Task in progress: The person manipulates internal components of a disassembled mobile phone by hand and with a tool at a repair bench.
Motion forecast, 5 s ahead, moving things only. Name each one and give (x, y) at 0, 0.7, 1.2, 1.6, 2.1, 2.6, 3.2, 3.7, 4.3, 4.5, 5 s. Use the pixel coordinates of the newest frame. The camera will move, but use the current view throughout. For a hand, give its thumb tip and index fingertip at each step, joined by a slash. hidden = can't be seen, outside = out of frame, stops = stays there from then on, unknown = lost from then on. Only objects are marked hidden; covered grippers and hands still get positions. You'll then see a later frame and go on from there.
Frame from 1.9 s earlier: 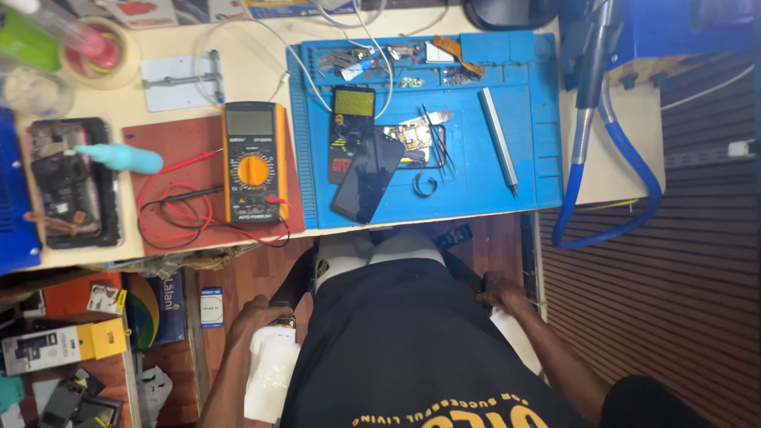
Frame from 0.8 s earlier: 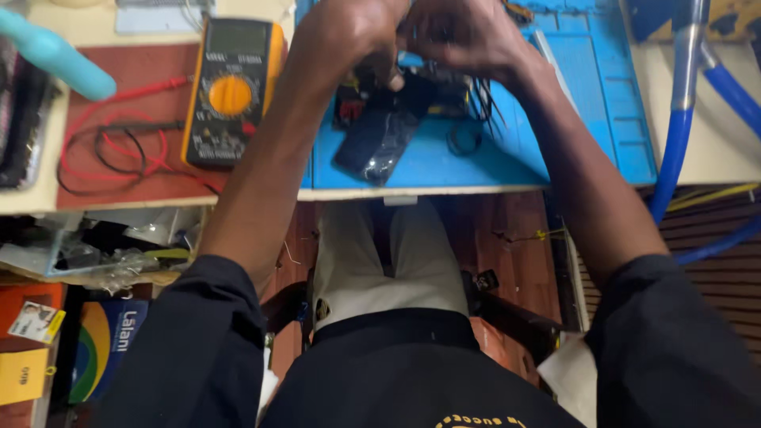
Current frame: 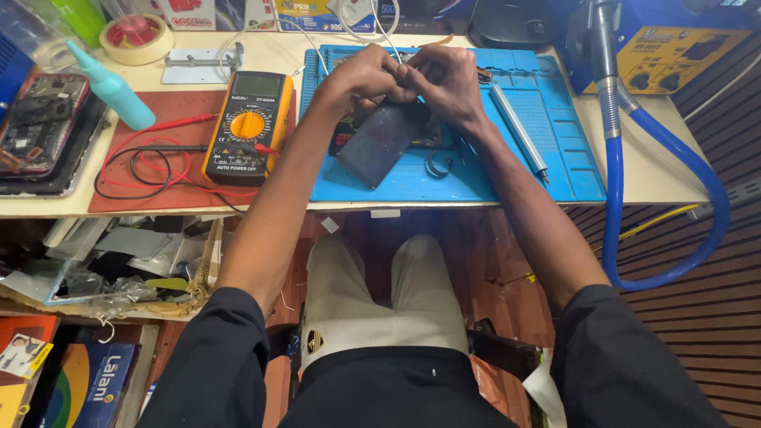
black phone display panel: (383, 140) (376, 162) (405, 188) (397, 195) (372, 248) (328, 242) (320, 283) (327, 353) (350, 288) (354, 295) (357, 302)
printed plastic card with red and yellow graphics: (342, 138) (342, 138) (342, 138) (342, 138) (342, 138) (342, 138) (342, 145) (467, 29) outside outside (515, 0)
left hand: (408, 98)/(405, 89) (391, 89)/(392, 83) (372, 59)/(390, 86) (324, 40)/(379, 76) (410, 118)/(402, 84) (353, 57)/(351, 33) (313, 16)/(368, 45) (359, 55)/(405, 66) (363, 24)/(416, 59) (377, 39)/(421, 63) (380, 40)/(421, 64)
right hand: (404, 70)/(408, 70) (398, 83)/(401, 76) (407, 86)/(405, 87) (405, 73)/(399, 91) (420, 71)/(415, 77) (394, 137)/(391, 99) (388, 147)/(399, 126) (479, 30)/(464, 12) (458, 59)/(463, 26) (452, 66)/(461, 33) (438, 80)/(446, 54)

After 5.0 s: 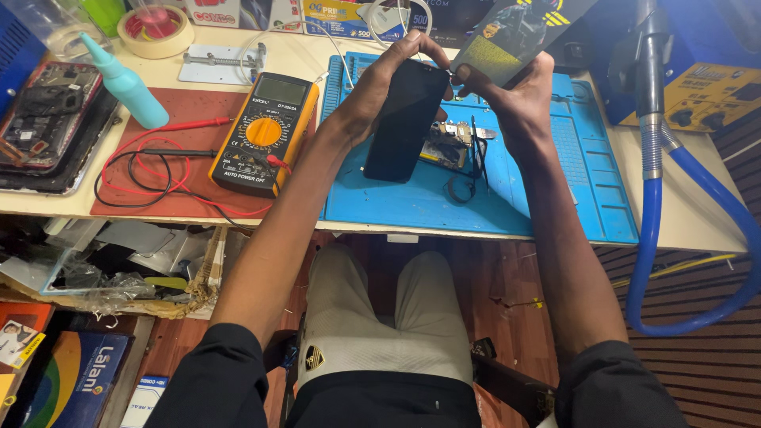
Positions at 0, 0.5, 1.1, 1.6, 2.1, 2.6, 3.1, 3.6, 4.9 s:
printed plastic card with red and yellow graphics: (521, 29) (515, 32) (509, 37) (505, 38) (502, 43) (473, 79) (474, 80) (492, 65) (487, 44)
left hand: (410, 34)/(442, 66) (410, 34)/(440, 71) (408, 36)/(437, 74) (406, 34)/(438, 73) (411, 33)/(437, 74) (409, 33)/(431, 79) (414, 30)/(434, 79) (410, 30)/(432, 74) (415, 43)/(441, 65)
right hand: (458, 72)/(465, 55) (450, 74)/(457, 64) (447, 75)/(454, 66) (450, 74)/(457, 61) (445, 80)/(451, 66) (445, 82)/(456, 66) (447, 82)/(458, 70) (446, 83)/(456, 67) (456, 79)/(462, 60)

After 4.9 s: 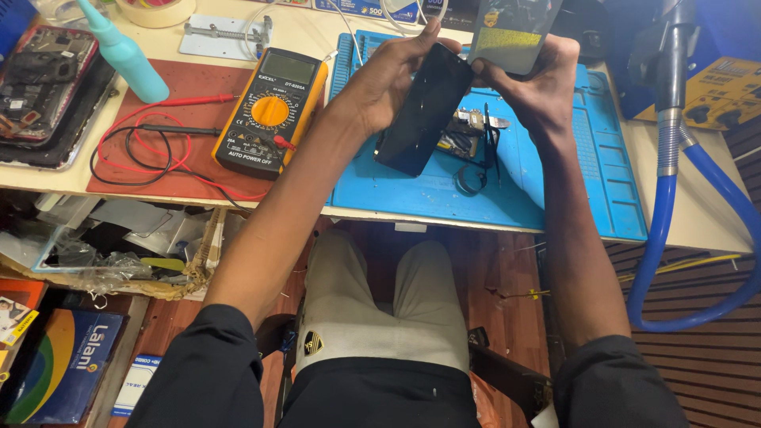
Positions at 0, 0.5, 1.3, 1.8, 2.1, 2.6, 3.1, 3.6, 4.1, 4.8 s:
printed plastic card with red and yellow graphics: (516, 24) (496, 24) (514, 28) (519, 28) (519, 31) (519, 37) (514, 40) (508, 41) stops
left hand: (435, 21)/(459, 46) (420, 21)/(449, 45) (439, 21)/(464, 64) (439, 26)/(462, 67) (441, 27)/(461, 68) (450, 27)/(461, 72) (444, 32)/(461, 70) (450, 24)/(461, 73) (455, 34)/(468, 81) (451, 42)/(481, 99)
right hand: (475, 62)/(482, 42) (528, 33)/(525, 34) (475, 69)/(481, 55) (468, 74)/(476, 57) (469, 74)/(483, 58) (466, 78)/(476, 60) (462, 84)/(475, 64) (465, 79)/(476, 60) (465, 77)/(474, 64) (473, 68)/(479, 60)

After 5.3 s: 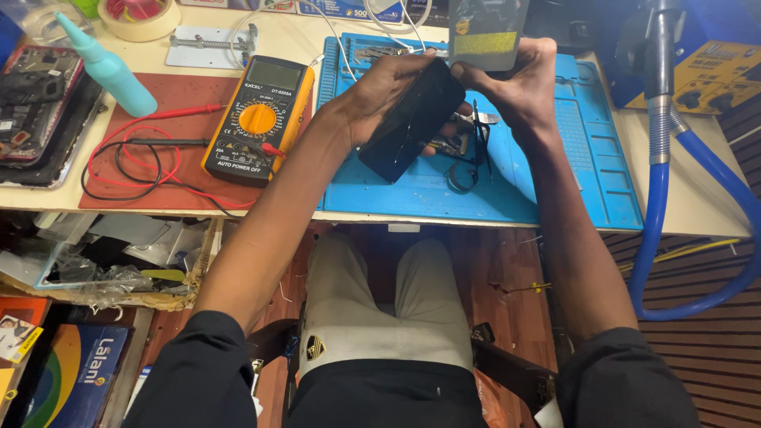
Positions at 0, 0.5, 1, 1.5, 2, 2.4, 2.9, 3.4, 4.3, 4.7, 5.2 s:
black phone display panel: (411, 120) (412, 122) (414, 123) (414, 125) (425, 100) (431, 33) (378, 44) (378, 53) (376, 54) (383, 61) (381, 65)
printed plastic card with red and yellow graphics: (487, 26) (484, 24) (479, 25) (478, 52) (505, 18) (525, 11) (489, 26) (477, 32) (453, 32) (444, 32) (457, 38)
left hand: (432, 52)/(467, 84) (434, 50)/(463, 85) (443, 52)/(466, 101) (441, 58)/(464, 101) (421, 18)/(438, 71) outside/(405, 5) outside/(384, 8) (379, 1)/(393, 17) outside (329, 3)/(383, 2) (321, 3)/(381, 6)
right hand: (455, 66)/(459, 52) (453, 70)/(456, 54) (454, 67)/(459, 52) (455, 65)/(463, 47) (483, 51)/(486, 43) (504, 38)/(505, 29) (450, 71)/(449, 62) (440, 85)/(439, 66) (434, 102)/(436, 88) (430, 97)/(430, 81) (434, 95)/(437, 86)

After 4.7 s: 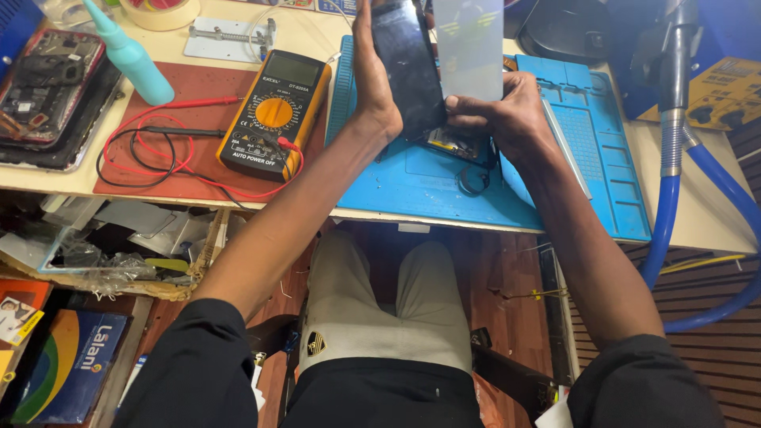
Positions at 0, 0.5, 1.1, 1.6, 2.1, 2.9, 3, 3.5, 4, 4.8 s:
black phone display panel: (407, 67) (405, 70) (398, 66) (417, 72) (413, 78) (403, 88) (404, 87) (422, 94) (426, 85) (408, 91)
printed plastic card with red and yellow graphics: (470, 42) (483, 49) (486, 45) (485, 45) (477, 48) (479, 58) (478, 58) (509, 45) (527, 34) (467, 26)
left hand: (359, 5)/(412, 8) (351, 5)/(410, 12) (346, 2)/(402, 8) (374, 6)/(433, 20) (380, 6)/(424, 16) (385, 25)/(414, 24) (383, 19)/(417, 31) (409, 31)/(440, 24) outside/(459, 13) outside/(424, 28)
right hand: (451, 104)/(451, 89) (455, 103)/(458, 94) (452, 109)/(458, 94) (452, 98)/(454, 84) (455, 97)/(454, 86) (441, 123)/(448, 94) (445, 124)/(446, 87) (451, 82)/(454, 69) (458, 79)/(465, 46) (499, 53)/(493, 61)

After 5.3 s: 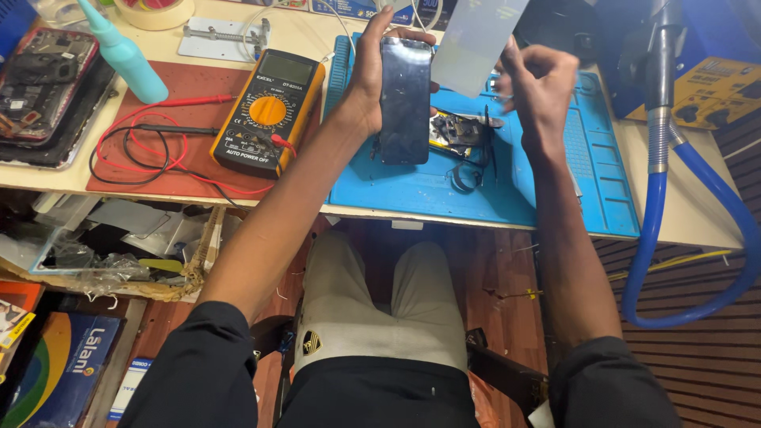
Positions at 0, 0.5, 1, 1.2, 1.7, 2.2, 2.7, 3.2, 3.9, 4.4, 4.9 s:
black phone display panel: (404, 101) (419, 109) (424, 116) (425, 114) (410, 103) (398, 81) (428, 51) (411, 125) (420, 127) (428, 122) (427, 133)
printed plastic card with red and yellow graphics: (479, 38) (491, 37) (498, 37) (497, 37) (471, 48) (466, 53) (523, 35) (478, 121) (497, 90) (512, 39) (510, 46)
left hand: (386, 7)/(431, 39) (402, 28)/(440, 49) (417, 34)/(452, 62) (414, 33)/(450, 57) (386, 28)/(426, 42) (357, 6)/(399, 14) outside/(419, 8) (463, 77)/(484, 114) (455, 73)/(480, 101) (458, 64)/(483, 78) (455, 57)/(482, 99)
right hand: (512, 34)/(502, 68) (446, 85)/(450, 78) (458, 72)/(460, 71) (462, 66)/(460, 68) (438, 95)/(438, 86) (443, 109)/(447, 95) (493, 58)/(501, 40) (477, 93)/(481, 82) (476, 83)/(482, 76) (476, 72)/(484, 59) (469, 77)/(478, 69)

